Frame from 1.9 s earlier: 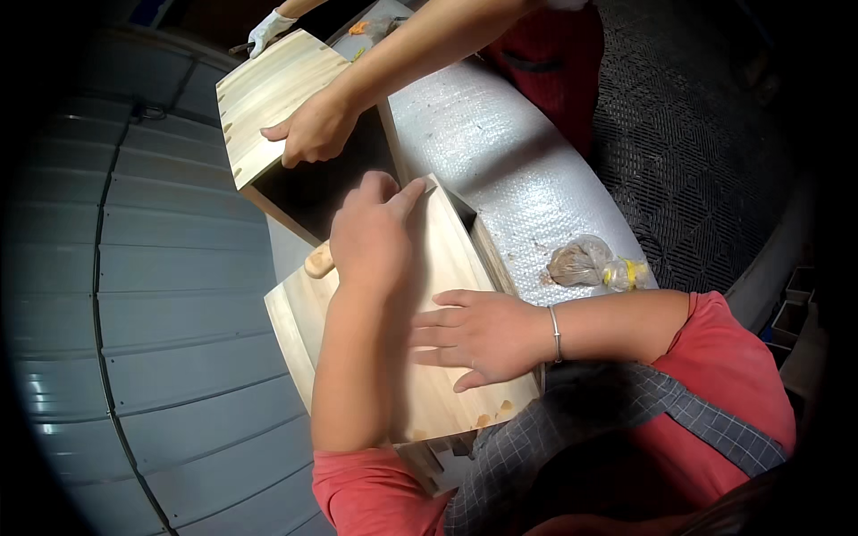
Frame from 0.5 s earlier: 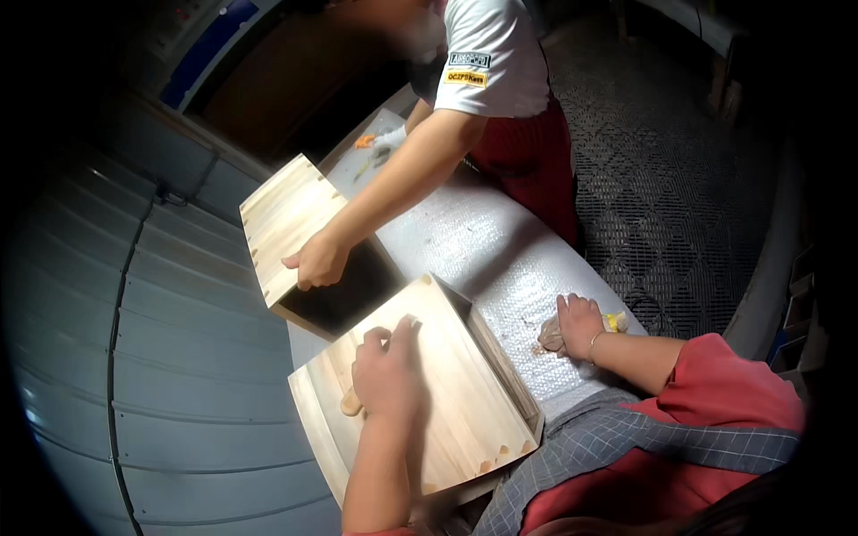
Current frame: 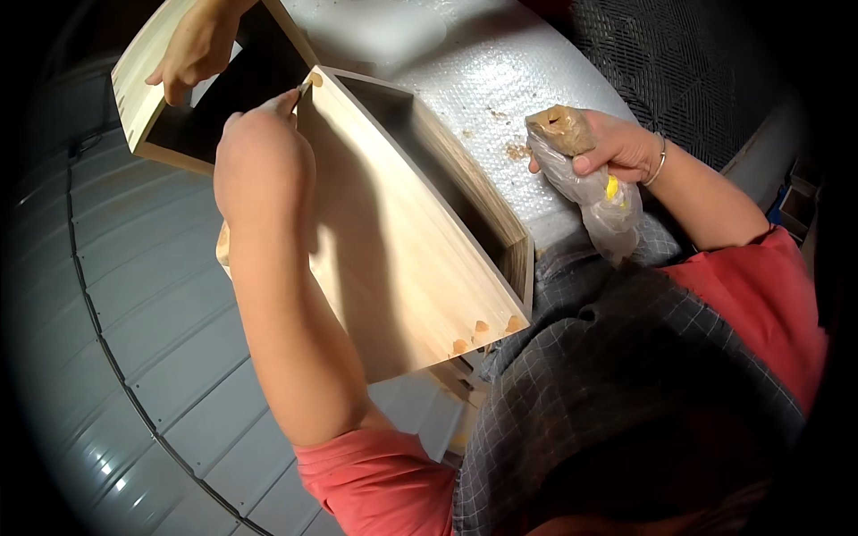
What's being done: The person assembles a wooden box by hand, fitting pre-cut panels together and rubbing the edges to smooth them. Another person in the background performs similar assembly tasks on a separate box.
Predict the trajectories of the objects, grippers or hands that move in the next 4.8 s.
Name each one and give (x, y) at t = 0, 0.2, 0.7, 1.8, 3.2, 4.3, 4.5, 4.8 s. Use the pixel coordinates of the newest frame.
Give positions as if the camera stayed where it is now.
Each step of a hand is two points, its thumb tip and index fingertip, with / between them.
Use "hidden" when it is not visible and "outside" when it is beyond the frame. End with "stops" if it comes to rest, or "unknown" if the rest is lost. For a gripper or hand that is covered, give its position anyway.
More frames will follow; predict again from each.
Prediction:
light wooden box: (389, 234) (389, 234) (389, 234) (389, 234) (344, 250) (346, 257) stops
wooden-handled putty knife: (255, 181) (249, 184) (376, 225) (304, 233) (224, 209) (242, 269) (228, 262) (222, 255)
plastic bag of wood filler: (585, 174) (567, 174) (531, 144) (542, 161) (542, 154) stops
left hand: (284, 116)/(294, 94) (273, 133)/(288, 115) (376, 226)/(385, 178) (309, 240)/(313, 189) (248, 184)/(266, 159) (241, 251)/(254, 214) (234, 244)/(248, 206) (233, 229)/(244, 208)
right hand: (578, 174)/(527, 140) (590, 169)/(503, 146) (500, 187)/(489, 129) (519, 151)/(505, 131) (429, 325)/(394, 304) (433, 320)/(390, 302) stops

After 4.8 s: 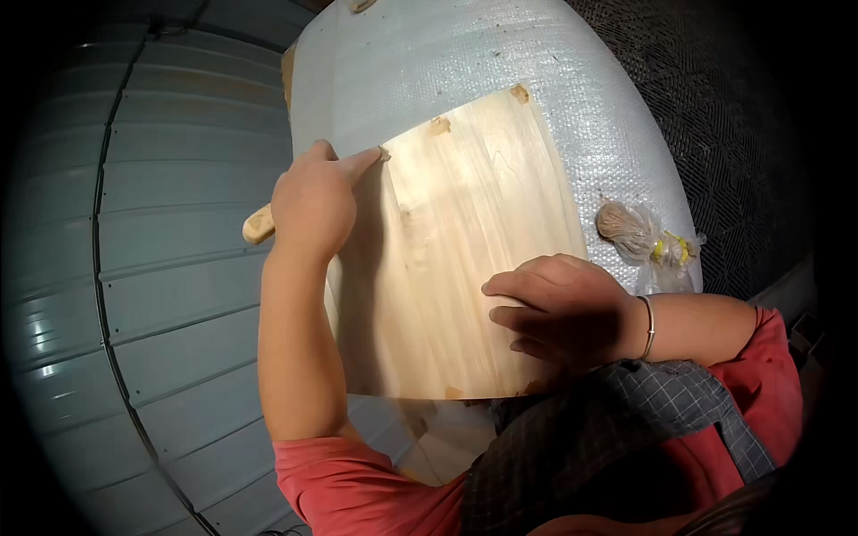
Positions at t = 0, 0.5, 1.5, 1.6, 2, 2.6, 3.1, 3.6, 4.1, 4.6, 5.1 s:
light wooden box: (449, 255) (441, 259) (428, 266) stops
wooden-handled putty knife: (314, 193) (303, 240) (281, 249) (286, 246) (276, 234) (241, 226) (264, 252) (246, 255) (253, 252) (261, 257) (251, 261)
left hand: (342, 172)/(361, 157) (315, 210)/(326, 186) (288, 221)/(298, 200) (293, 220)/(302, 198) (288, 212)/(303, 193) (263, 211)/(285, 203) (277, 230)/(290, 210) (256, 236)/(277, 215) (264, 227)/(285, 207) (273, 233)/(284, 216) (257, 243)/(264, 221)
right hand: (527, 344)/(506, 317) (518, 334)/(506, 310) (526, 328)/(502, 299) (529, 330)/(505, 308) (534, 332)/(510, 311) stops

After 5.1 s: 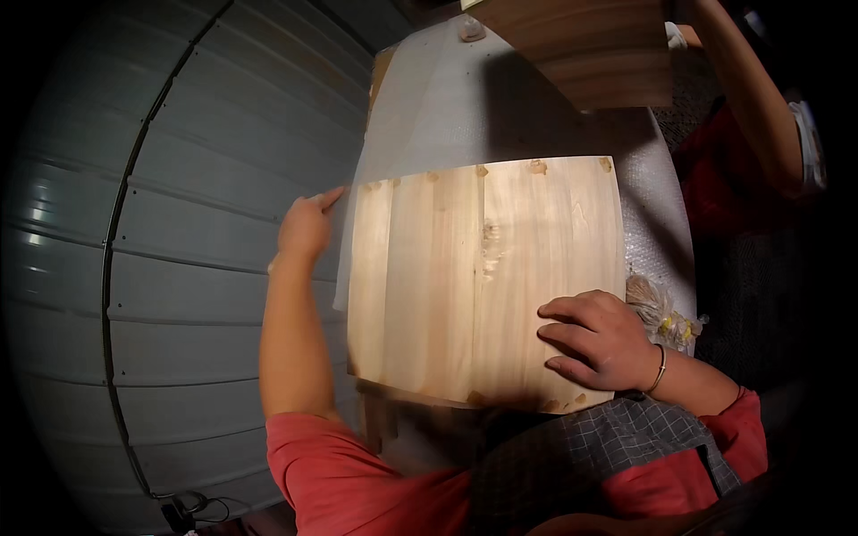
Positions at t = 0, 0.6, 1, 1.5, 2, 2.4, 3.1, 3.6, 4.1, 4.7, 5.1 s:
light wooden box: (485, 284) (484, 279) (504, 221) (511, 254) (539, 287) (517, 253) (513, 252) (512, 250) (513, 258) stops
wooden-handled putty knife: (303, 228) (316, 262) (326, 285) (468, 383) (547, 396) (553, 408) (554, 412) (552, 408) (507, 409) (553, 409) (522, 411)
left hand: (316, 214)/(328, 197) (353, 255)/(353, 237) (325, 276)/(307, 259) (473, 379)/(450, 360) (547, 392)/(572, 372) (553, 411)/(601, 377) (552, 415)/(599, 375) (551, 409)/(600, 366) (512, 407)/(538, 370) (560, 406)/(600, 368) (525, 411)/(556, 376)
right hand: (559, 357)/(552, 331) (580, 227)/(563, 215) (570, 318)/(569, 290) (586, 359)/(574, 337) (585, 254)/(584, 238) (491, 223)/(483, 192) stops

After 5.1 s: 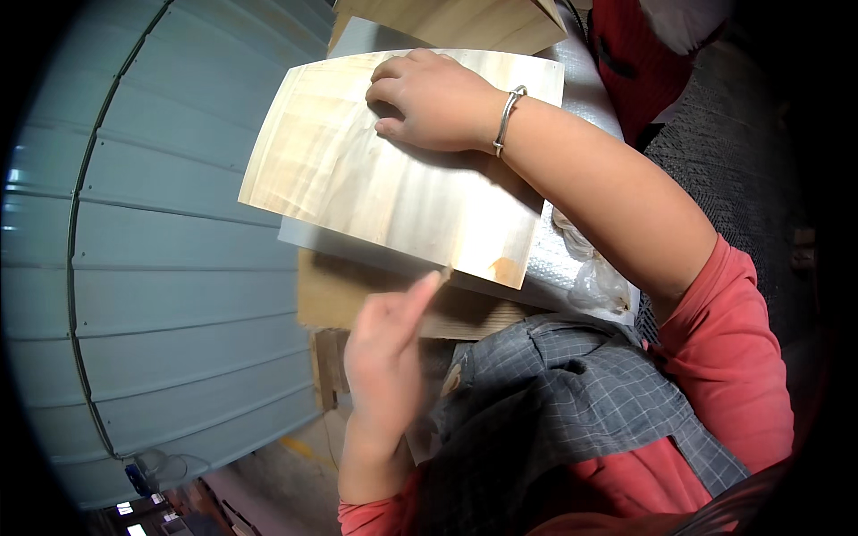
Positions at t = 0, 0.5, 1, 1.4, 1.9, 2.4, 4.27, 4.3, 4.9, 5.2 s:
light wooden box: (409, 163) (410, 165) (403, 169) (401, 170) (397, 171) (392, 173) (378, 179) stops
wooden-handled putty knife: (402, 319) (388, 313) (374, 300) (325, 284) (326, 286) (283, 272) (252, 252) (252, 251) (241, 246) (248, 252)
left hand: (411, 323)/(439, 278) (396, 308)/(424, 266) (388, 297)/(421, 252) (338, 284)/(349, 236) (330, 284)/(353, 240) (288, 263)/(295, 219) (258, 232)/(268, 202) (260, 234)/(271, 203) (244, 233)/(253, 203) (251, 233)/(263, 206)

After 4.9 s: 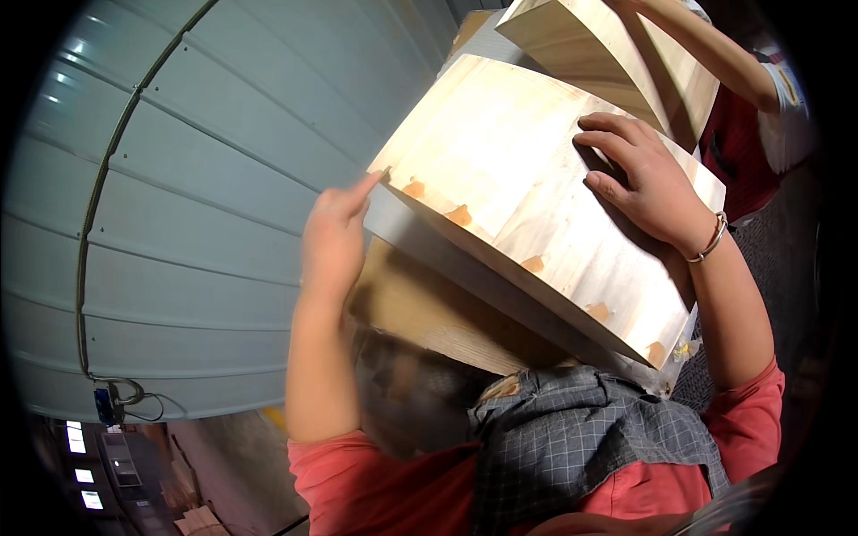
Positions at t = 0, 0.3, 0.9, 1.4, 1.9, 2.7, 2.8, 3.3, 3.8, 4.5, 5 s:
wooden-handled putty knife: (346, 221) (353, 231) (379, 217) (349, 215) (367, 227) (348, 216) (346, 216) (289, 188) (327, 199) (292, 203) (299, 193)
left hand: (355, 209)/(377, 178) (364, 212)/(389, 187) (386, 219)/(381, 185) (365, 201)/(375, 175) (377, 218)/(386, 188) (362, 203)/(380, 177) (359, 203)/(382, 178) (343, 176)/(369, 168) (370, 189)/(402, 181) (332, 191)/(356, 179) (334, 176)/(355, 166)

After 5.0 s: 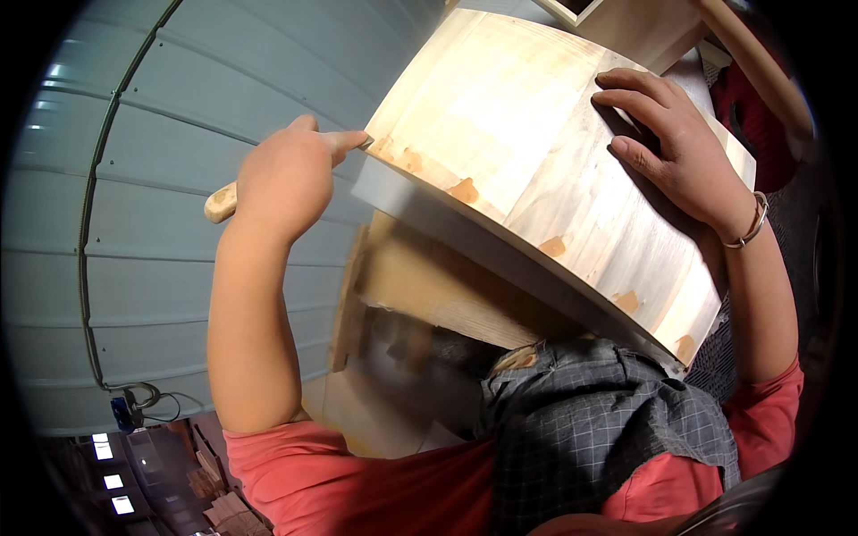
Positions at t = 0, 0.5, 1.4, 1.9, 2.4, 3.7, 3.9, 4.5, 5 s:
light wooden box: (556, 181) (561, 181) (610, 172) (622, 197) (628, 192) (605, 181) (604, 178) (600, 179) (643, 166)
wooden-handled putty knife: (284, 177) (278, 193) (574, 90) (698, 120) (703, 85) (618, 66) (613, 51) (614, 15) (523, 22)
left hand: (320, 154)/(343, 140) (314, 173)/(344, 152) (584, 97)/(637, 89) (707, 143)/(734, 152) (716, 119)/(739, 143) (628, 79)/(666, 93) (636, 81)/(669, 94) (644, 57)/(669, 83) (549, 40)/(585, 42)
right hand: (621, 141)/(607, 100) (619, 144)/(611, 103) (737, 126)/(698, 131) (729, 144)/(698, 164) (728, 143)/(695, 160) (726, 144)/(698, 163) (726, 146)/(697, 164) (726, 147)/(696, 161) (757, 150)/(734, 165)

